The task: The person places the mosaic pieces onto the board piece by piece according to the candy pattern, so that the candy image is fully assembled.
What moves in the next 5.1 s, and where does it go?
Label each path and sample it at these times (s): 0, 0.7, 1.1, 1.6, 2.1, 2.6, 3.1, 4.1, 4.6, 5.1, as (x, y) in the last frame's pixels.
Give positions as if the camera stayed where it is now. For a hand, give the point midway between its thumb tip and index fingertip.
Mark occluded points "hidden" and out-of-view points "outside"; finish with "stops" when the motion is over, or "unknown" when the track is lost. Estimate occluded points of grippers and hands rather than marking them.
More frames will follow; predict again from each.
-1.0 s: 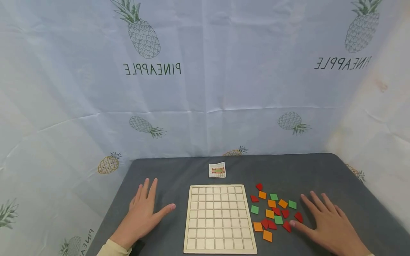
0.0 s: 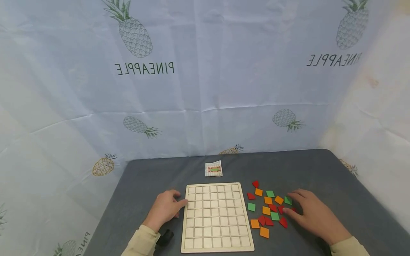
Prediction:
red quarter-circle tile: (251, 196) (251, 196) (250, 194) (251, 195) (248, 193) (241, 199) (238, 201) stops
left hand: (183, 201) (186, 209) stops
right hand: (285, 207) (256, 200) (252, 203) (254, 203) (248, 200) (241, 205) (239, 207) (238, 207) (245, 209) (255, 229)

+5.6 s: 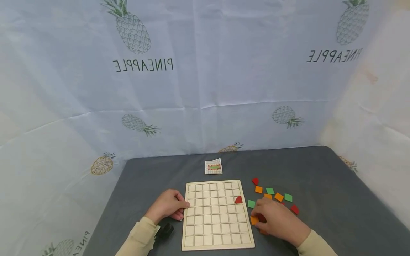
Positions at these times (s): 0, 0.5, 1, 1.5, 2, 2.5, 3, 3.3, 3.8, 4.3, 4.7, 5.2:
orange square tile: (255, 220) (253, 212) (241, 207) stops
right hand: (255, 227) (253, 219) (241, 213) (239, 214) (239, 213) (239, 214) (239, 213) (252, 205) (278, 214) (294, 215) (284, 212) (273, 210)

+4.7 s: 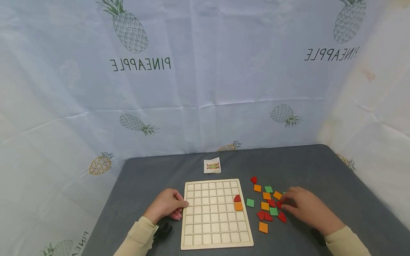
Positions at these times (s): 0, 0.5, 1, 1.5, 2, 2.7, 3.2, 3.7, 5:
red quarter-circle tile: (272, 203) (271, 202) (273, 203) (262, 200) (242, 212) stops
right hand: (283, 211) (272, 209) (275, 210) (263, 209) (245, 219) (243, 221) (242, 221) (250, 209) (281, 206)

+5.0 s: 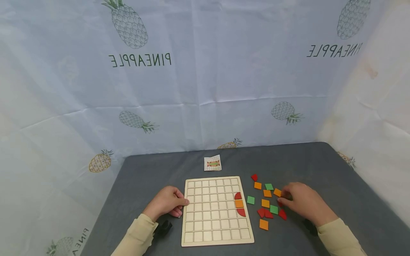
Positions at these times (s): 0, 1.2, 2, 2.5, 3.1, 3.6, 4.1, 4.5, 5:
red quarter-circle tile: (281, 203) (281, 198) (231, 195) stops
right hand: (281, 204) (282, 204) (232, 201) (231, 201) (233, 199) (238, 198) (262, 193) (288, 196) (289, 197)

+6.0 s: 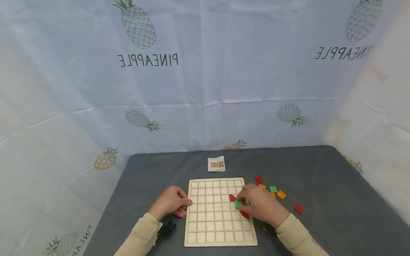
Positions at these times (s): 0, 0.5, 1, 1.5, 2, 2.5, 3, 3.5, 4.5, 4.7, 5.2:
red quarter-circle tile: (265, 215) (265, 215) (265, 215) (265, 215) (265, 215) (265, 214) (263, 212) (247, 210) (235, 213) stops
right hand: (239, 210) (236, 210) (236, 210) (244, 205) (270, 211) (265, 220) (263, 221) (247, 218) (235, 218) stops

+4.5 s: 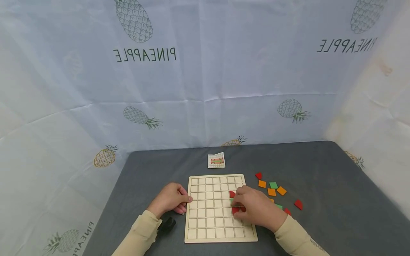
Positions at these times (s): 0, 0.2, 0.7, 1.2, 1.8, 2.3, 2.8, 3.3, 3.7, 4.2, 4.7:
green square tile: (274, 185) (274, 185) (274, 185) (273, 185) (273, 186) (274, 184) (272, 184) (235, 197) (227, 203) stops
right hand: (235, 215) (236, 215) (237, 214) (267, 188) (275, 188) (275, 188) (273, 190) (236, 201) (228, 207) stops

